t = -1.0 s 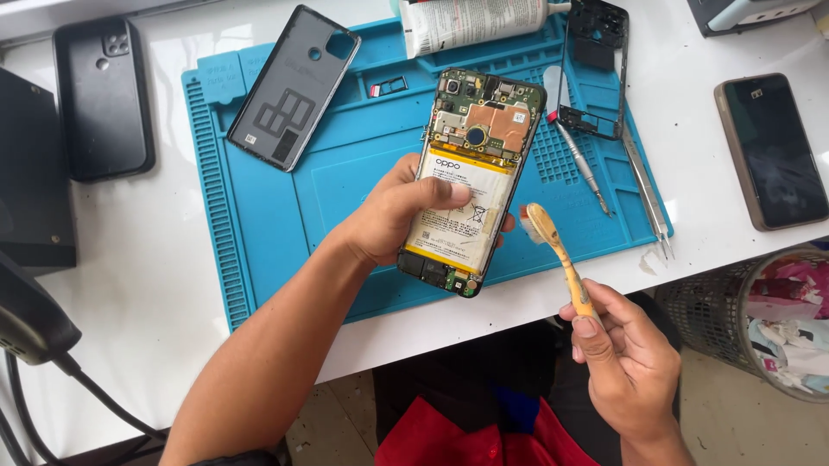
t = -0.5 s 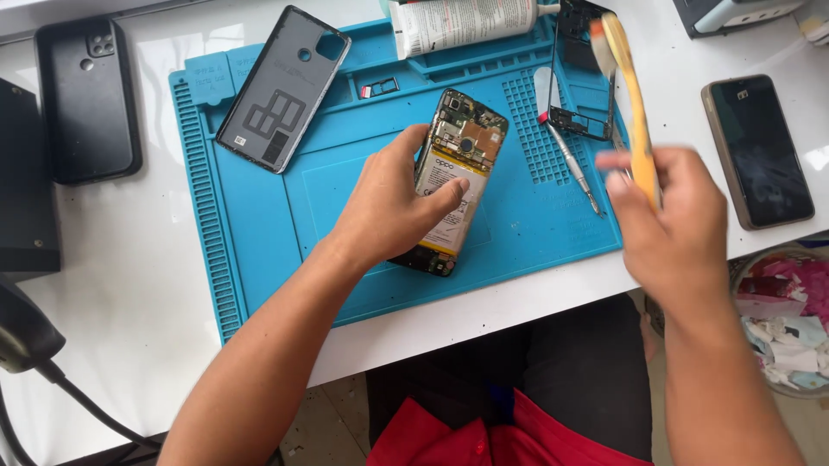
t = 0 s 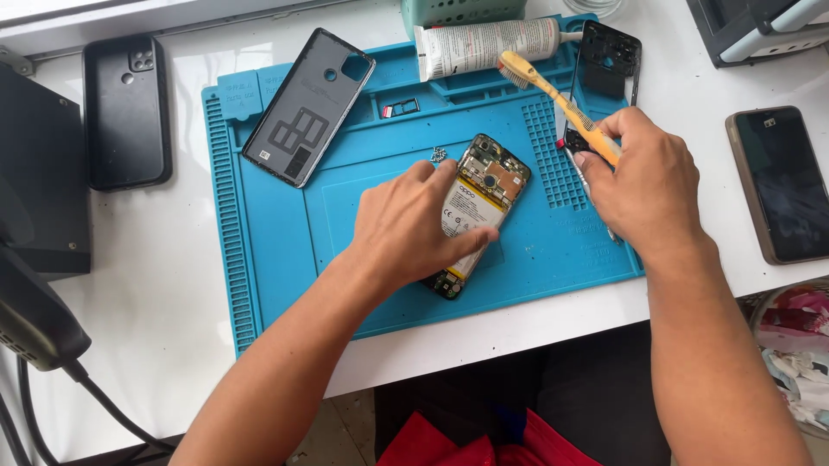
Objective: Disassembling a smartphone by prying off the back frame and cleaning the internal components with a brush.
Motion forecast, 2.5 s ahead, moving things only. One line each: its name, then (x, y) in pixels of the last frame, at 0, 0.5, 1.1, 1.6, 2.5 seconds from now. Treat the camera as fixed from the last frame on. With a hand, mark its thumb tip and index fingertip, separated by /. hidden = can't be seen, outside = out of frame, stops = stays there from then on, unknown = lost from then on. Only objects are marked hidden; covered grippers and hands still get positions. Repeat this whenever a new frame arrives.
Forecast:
opened smartphone with exposed battery: (471, 215) (485, 221) (484, 227) stops
yellow toothbrush: (570, 111) (600, 139) (459, 338) (549, 237) (510, 275)
black phone mid-frame: (604, 85) (634, 83) (480, 192) (418, 144) (417, 165)
left hand: (495, 233)/(458, 165) (505, 262)/(468, 177) (486, 192)/(509, 163) (414, 156)/(474, 144) (450, 229)/(464, 164)
right hand: (580, 156)/(598, 142) (593, 180)/(615, 173) (513, 287)/(525, 305) (566, 290)/(571, 260) (532, 334)/(535, 288)

